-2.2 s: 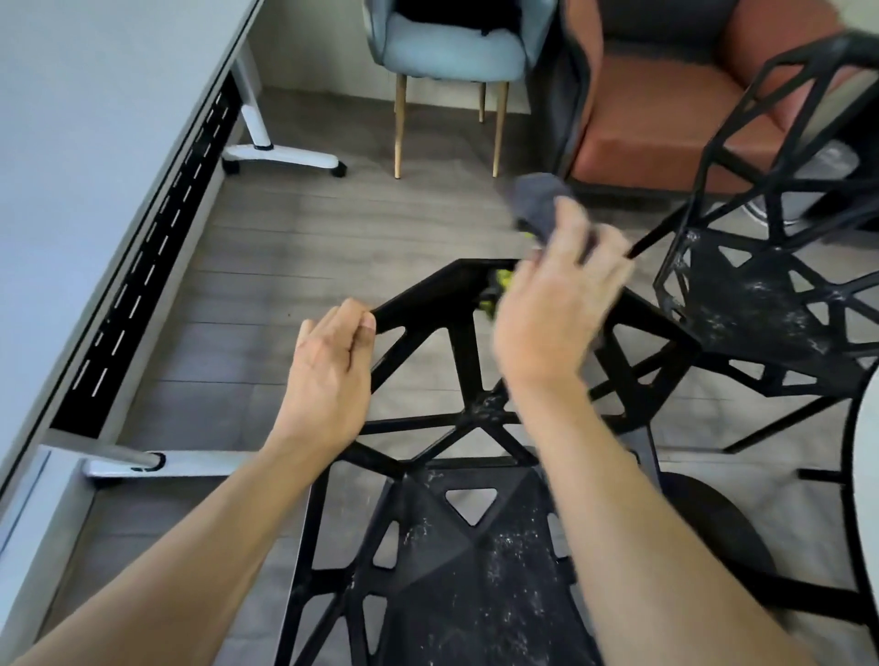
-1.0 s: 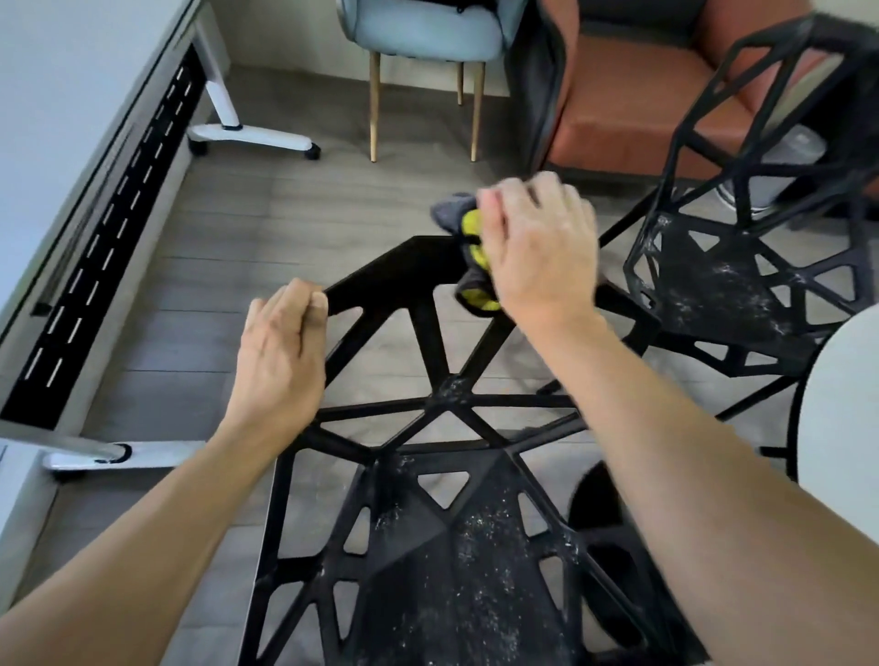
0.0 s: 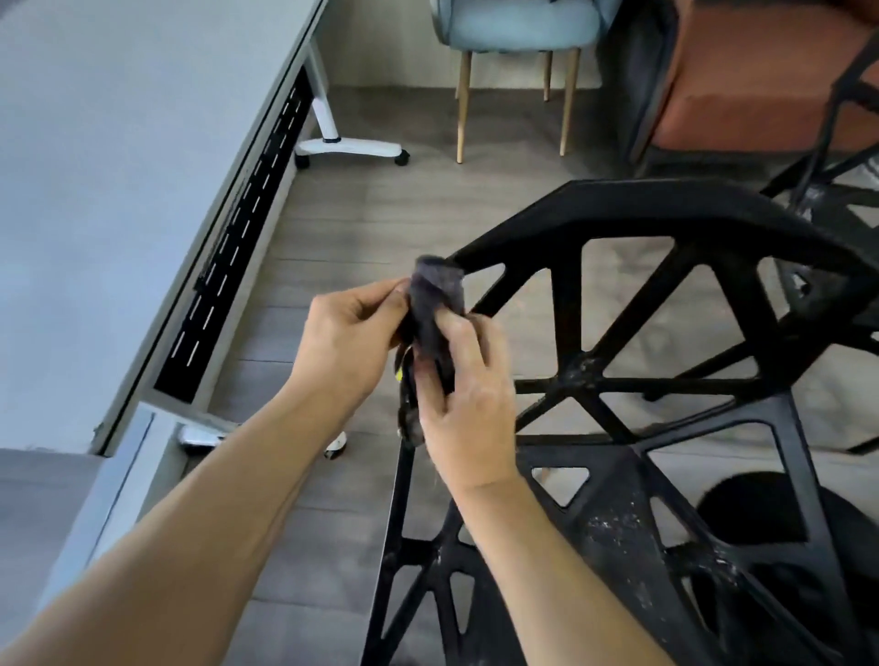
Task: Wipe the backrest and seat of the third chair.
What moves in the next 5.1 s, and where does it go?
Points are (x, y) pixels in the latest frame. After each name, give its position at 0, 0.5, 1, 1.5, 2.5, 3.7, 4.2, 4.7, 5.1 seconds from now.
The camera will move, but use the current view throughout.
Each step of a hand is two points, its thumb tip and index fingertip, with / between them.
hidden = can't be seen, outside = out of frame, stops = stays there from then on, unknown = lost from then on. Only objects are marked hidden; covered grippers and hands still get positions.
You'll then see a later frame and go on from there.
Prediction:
grey and yellow cleaning cloth: (430, 327) (429, 332) (595, 224) (438, 350) (436, 424) (415, 395) (406, 469) (374, 555) (376, 563)
left hand: (404, 291)/(431, 286) (410, 291)/(435, 299) (405, 291)/(429, 308) (386, 411)/(403, 415) (387, 476)/(405, 452) (389, 463)/(406, 447) (364, 516)/(388, 514) (362, 627)/(364, 623) (361, 614)/(354, 637)
right hand: (431, 348)/(443, 311) (439, 346)/(443, 311) (611, 258)/(612, 210) (461, 368)/(451, 335) (444, 429)/(439, 404) (432, 407)/(422, 381) (418, 473)/(409, 447) (396, 568)/(377, 541) (386, 577)/(380, 545)

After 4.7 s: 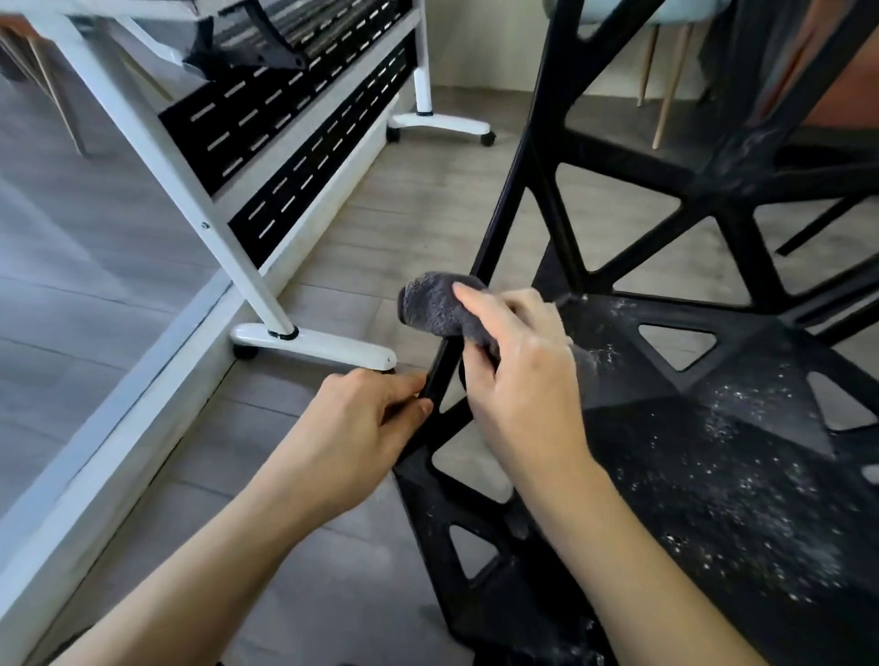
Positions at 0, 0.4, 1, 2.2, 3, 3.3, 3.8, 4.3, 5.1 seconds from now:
grey and yellow cleaning cloth: (453, 313) (456, 318) (459, 284) (491, 468) (461, 466) (469, 557) (571, 433) (737, 445) (531, 405)
left hand: (425, 398)/(424, 409) (423, 393)/(410, 416) (416, 387)/(426, 401) (420, 374)/(401, 406) (421, 374)/(410, 411) (418, 382)/(380, 446) (414, 380)/(402, 424) (413, 388)/(427, 389) (415, 385)/(430, 390)
right hand: (476, 342)/(463, 288) (465, 340)/(466, 293) (479, 302)/(472, 262) (459, 447)/(456, 426) (440, 452)/(443, 416) (459, 554)/(459, 494) (551, 431)/(580, 395) (713, 449)/(732, 412) (524, 408)/(514, 370)

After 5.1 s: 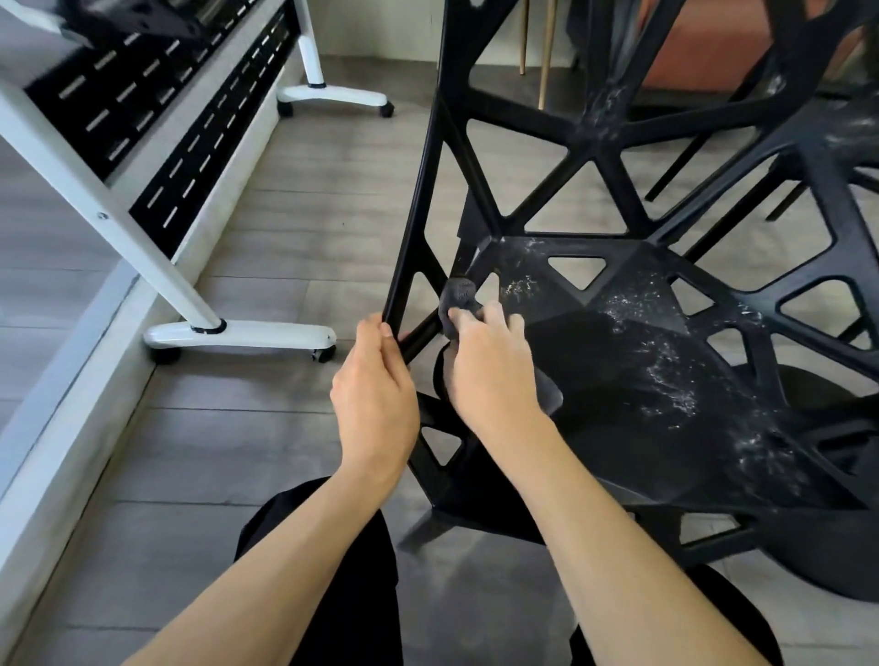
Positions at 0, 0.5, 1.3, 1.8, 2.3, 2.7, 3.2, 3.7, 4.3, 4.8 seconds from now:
grey and yellow cleaning cloth: (478, 336) (461, 362) (514, 186) (510, 239) (530, 265) (527, 254) (590, 248) (508, 258) (585, 288) (585, 329)
left hand: (381, 328)/(392, 334) (375, 329)/(387, 339) (462, 293)/(443, 263) (464, 293)/(447, 287) (463, 286)/(453, 281) (464, 288)/(452, 285) (457, 286)/(448, 281) (461, 284)/(447, 277) (510, 316)/(511, 272) (510, 316)/(521, 278)
right hand: (473, 339)/(459, 310) (439, 360)/(430, 330) (517, 208)/(520, 172) (504, 260)/(505, 237) (525, 264)/(527, 263) (511, 257)/(511, 247) (581, 255)/(582, 237) (506, 268)/(495, 245) (554, 288)/(551, 270) (565, 328)/(562, 298)

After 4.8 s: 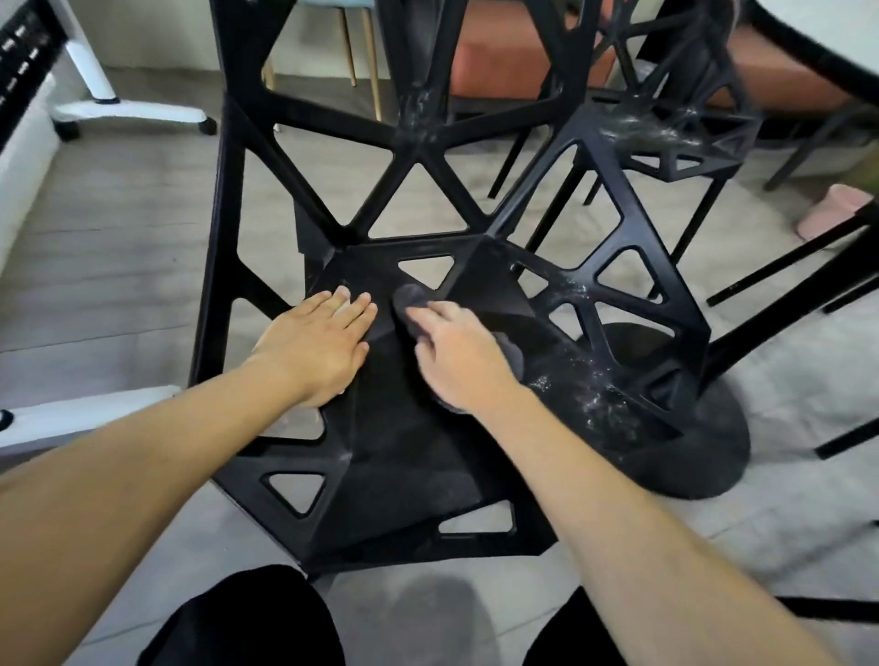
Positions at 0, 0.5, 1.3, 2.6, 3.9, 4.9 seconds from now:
grey and yellow cleaning cloth: (446, 334) (502, 343) (412, 404) (578, 402) (523, 384) (600, 278)
left hand: (368, 337)/(374, 294) (361, 338)/(370, 294) (344, 334)/(381, 303) (415, 497)/(403, 396) (493, 512)/(437, 412) (465, 335)/(451, 293)
right hand: (427, 338)/(419, 307) (475, 352)/(479, 333) (375, 420)/(380, 389) (562, 407)/(560, 385) (531, 401)/(511, 373) (587, 286)/(580, 273)

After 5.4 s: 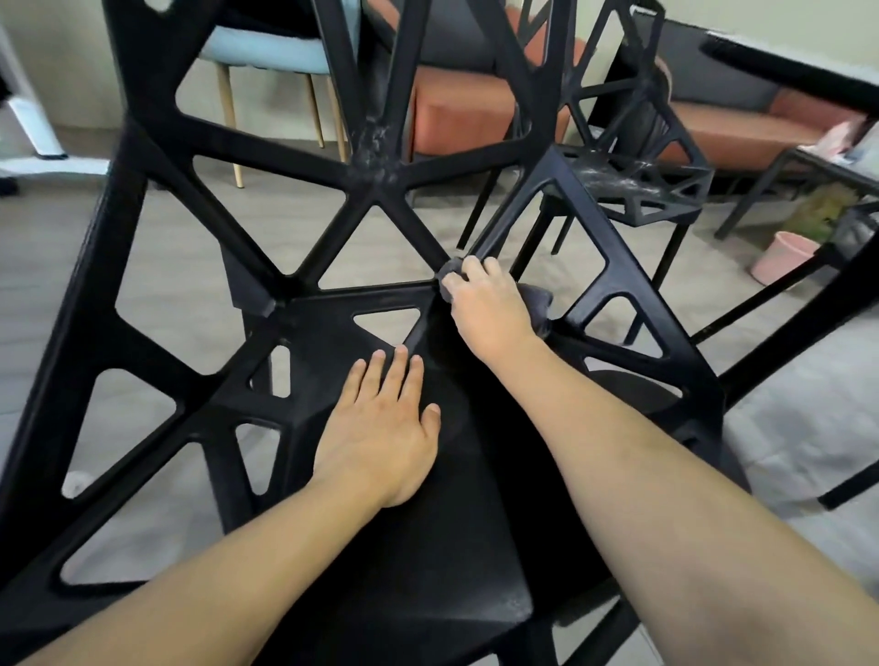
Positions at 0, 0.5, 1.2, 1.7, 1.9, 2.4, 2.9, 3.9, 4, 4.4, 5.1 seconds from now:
grey and yellow cleaning cloth: (494, 294) (618, 350) (591, 370) (538, 435) (503, 512) (467, 581) (390, 645) (529, 439) (504, 369) (460, 362) (346, 59)
left hand: (431, 394)/(413, 343) (430, 392)/(412, 344) (429, 393)/(412, 347) (425, 392)/(412, 349) (418, 391)/(409, 351) (419, 392)/(410, 353) (382, 403)/(383, 374) (394, 409)/(391, 368) (395, 411)/(390, 368) (387, 387)/(391, 354) (289, 184)/(291, 165)
right hand: (466, 303)/(461, 290) (620, 383)/(619, 359) (579, 378)/(561, 359) (537, 442)/(515, 407) (477, 526)/(463, 500) (455, 617)/(436, 561) outside/(353, 595) (545, 395)/(565, 378) (514, 329)/(537, 314) (454, 386)/(455, 332) (348, 119)/(353, 55)

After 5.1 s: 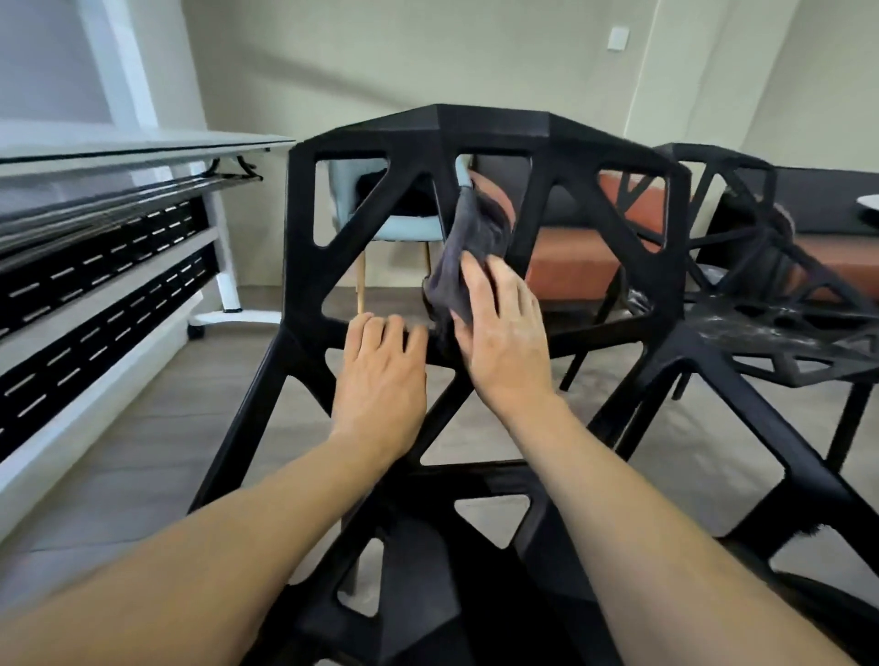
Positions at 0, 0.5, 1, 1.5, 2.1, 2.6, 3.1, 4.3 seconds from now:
grey and yellow cleaning cloth: (467, 261) (500, 262) (509, 237) (527, 332) (640, 274) (578, 155) (670, 304) (592, 307)
left hand: (405, 367)/(408, 348) (392, 363)/(406, 346) (397, 367)/(411, 351) (400, 365)/(406, 355) (492, 320)/(485, 269) (502, 328)/(477, 298) (511, 320)/(481, 280) (459, 525)/(437, 484)
right hand: (465, 308)/(473, 258) (497, 286)/(506, 259) (509, 265)/(516, 229) (529, 350)/(529, 315) (649, 297)/(660, 280) (593, 171)/(598, 114) (677, 340)/(676, 311) (591, 333)/(607, 295)

